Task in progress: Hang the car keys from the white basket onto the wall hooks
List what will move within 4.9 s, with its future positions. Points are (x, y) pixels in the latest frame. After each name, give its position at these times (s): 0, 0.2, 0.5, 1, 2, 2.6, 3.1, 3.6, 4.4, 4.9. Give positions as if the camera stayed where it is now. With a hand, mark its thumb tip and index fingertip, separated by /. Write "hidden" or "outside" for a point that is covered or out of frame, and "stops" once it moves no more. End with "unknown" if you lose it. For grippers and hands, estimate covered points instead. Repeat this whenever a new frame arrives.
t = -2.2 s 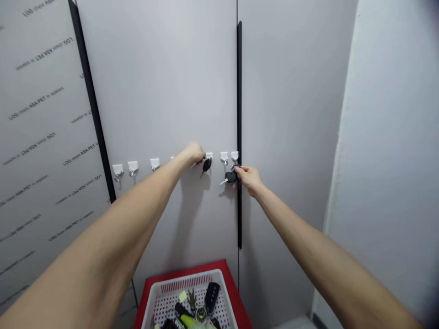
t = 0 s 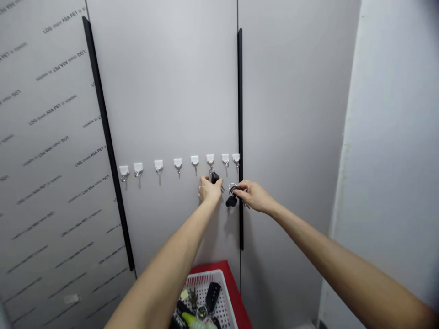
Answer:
black lanyard keychain with green charm: (192, 320) (192, 320) (192, 320) (192, 320) (192, 320) (192, 320) (192, 320) (183, 305) (166, 277) (145, 254)
small black-headed key bunch: (215, 179) (218, 176) (207, 157) hidden hidden hidden hidden hidden hidden hidden
black keys on linked rings: (233, 197) (237, 201) (233, 202) (235, 207) hidden hidden hidden hidden hidden hidden
left hand: (220, 179)/(210, 179) (222, 175)/(223, 177) (211, 154)/(213, 162) (210, 152)/(208, 153) (160, 216)/(163, 241) (165, 228)/(169, 254) outside/(185, 312) (176, 300)/(179, 286) (151, 240)/(158, 241) (128, 213)/(135, 208)
right hand: (235, 191)/(234, 196) (241, 192)/(240, 196) (237, 194)/(237, 200) (238, 198)/(237, 204) (186, 210)/(182, 237) (185, 219)/(185, 245) (201, 307)/(201, 315) (174, 317)/(172, 313) (160, 258)/(163, 266) (136, 234)/(138, 235)

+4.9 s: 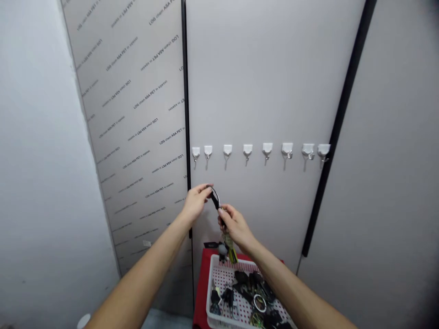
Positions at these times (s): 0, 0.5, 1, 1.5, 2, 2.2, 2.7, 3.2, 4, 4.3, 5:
black lanyard keychain with green charm: (225, 230) (196, 192) (198, 195) (198, 200) stops
keys on silver clip: hidden hidden hidden hidden (228, 294) (228, 294) (237, 296) (239, 283) (233, 251) (218, 204) (209, 177)
left hand: (212, 189)/(214, 186) (192, 155)/(194, 152) (193, 160)/(194, 158) (196, 160)/(199, 158) (196, 181)/(198, 171) (217, 246)/(219, 240) (233, 308)/(239, 295) (238, 287)/(240, 282) (237, 251)/(235, 248) (219, 198)/(222, 202) (210, 174)/(211, 175)
right hand: (218, 210)/(217, 211) (197, 172)/(195, 175) (198, 177)/(196, 180) (196, 181)/(194, 187) (238, 237)/(234, 238) (256, 278)/(250, 276) (260, 297)/(254, 293) (257, 295)/(248, 285) (232, 238)/(234, 235) (217, 192)/(219, 188) (208, 165)/(210, 164)

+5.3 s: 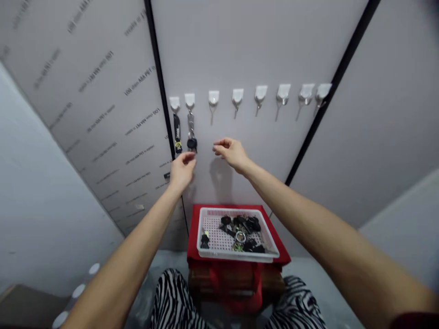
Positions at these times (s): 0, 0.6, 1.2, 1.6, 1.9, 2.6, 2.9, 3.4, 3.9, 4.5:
key ring with yellow-black ornament: (239, 239) (239, 239) (242, 240) (243, 229) (231, 219) (213, 166) (212, 129) (213, 135) stops
left hand: (196, 162)/(196, 155) (237, 249)/(239, 248) (236, 247)/(236, 240) (238, 233)/(238, 225) (230, 207)/(233, 210) (210, 150)/(209, 148) (210, 107)/(208, 103) (208, 128)/(208, 120) (227, 228)/(231, 223) (226, 237)/(231, 233)
right hand: (215, 150)/(214, 148) (247, 247)/(245, 242) (245, 233)/(245, 236) (244, 219)/(245, 220) (235, 206)/(235, 207) (217, 152)/(217, 155) (217, 108)/(216, 110) (221, 124)/(220, 124) (255, 225)/(251, 223) (253, 244)/(245, 231)

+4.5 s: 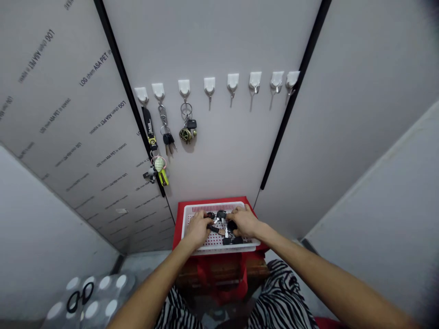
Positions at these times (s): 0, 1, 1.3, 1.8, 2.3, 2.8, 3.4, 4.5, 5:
car fob with leather strap: (219, 230) (216, 214) (211, 183) (210, 120) (214, 132) (210, 135) stops
keys with rounded black fob: hidden hidden (205, 220) (205, 220) (205, 220) (205, 220) (210, 220) (233, 126) (232, 116)
left hand: (208, 231)/(214, 225) (210, 210)/(212, 207) (211, 158)/(212, 159) unknown
right hand: (234, 234)/(227, 222) (216, 216)/(215, 220) (210, 176)/(206, 175) (205, 117)/(205, 125) (214, 129)/(212, 135) (226, 219)/(219, 210) (230, 223)/(224, 221) (234, 109)/(234, 115) (236, 98)/(235, 102)

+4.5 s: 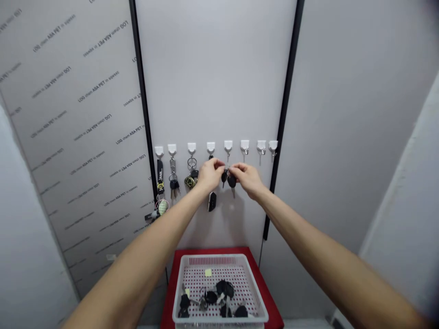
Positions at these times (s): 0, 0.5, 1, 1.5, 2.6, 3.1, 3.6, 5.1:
keys with rounded black fob: (229, 179) (229, 168) stops
small black-headed key bunch: (225, 290) (225, 290) (225, 290) (222, 282) (248, 160) (244, 167) stops
black keys on linked rings: (210, 297) (210, 297) (210, 297) (210, 297) (210, 297) (210, 297) (205, 288) (260, 242)
left hand: (223, 169)/(224, 168) (220, 171)/(222, 167) (211, 290)/(214, 281) (208, 290)/(210, 281) (247, 170)/(245, 160) (220, 223)/(221, 215) (197, 294)/(201, 286) unknown
right hand: (229, 170)/(229, 173) (231, 159)/(231, 161) (233, 279)/(227, 275) (232, 277)/(230, 282) (252, 152)/(253, 154) (253, 176)/(250, 172) (209, 293)/(206, 286) (259, 228)/(255, 228)

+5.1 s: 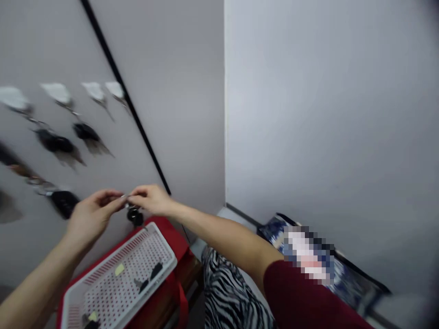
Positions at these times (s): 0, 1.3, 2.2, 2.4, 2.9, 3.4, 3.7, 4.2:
black keys on linked rings: (134, 214) (118, 134) stops
pair of black-headed keys: (149, 278) (155, 270) (137, 244) (130, 238) (127, 234) (128, 125) (120, 115) (127, 122)
right hand: (129, 201)/(127, 203) (152, 271)/(146, 268) (130, 235)/(134, 235) (126, 231)/(133, 230) (132, 229)/(130, 232) (124, 114)/(127, 117) (118, 102)/(120, 104) (136, 156)/(134, 152)

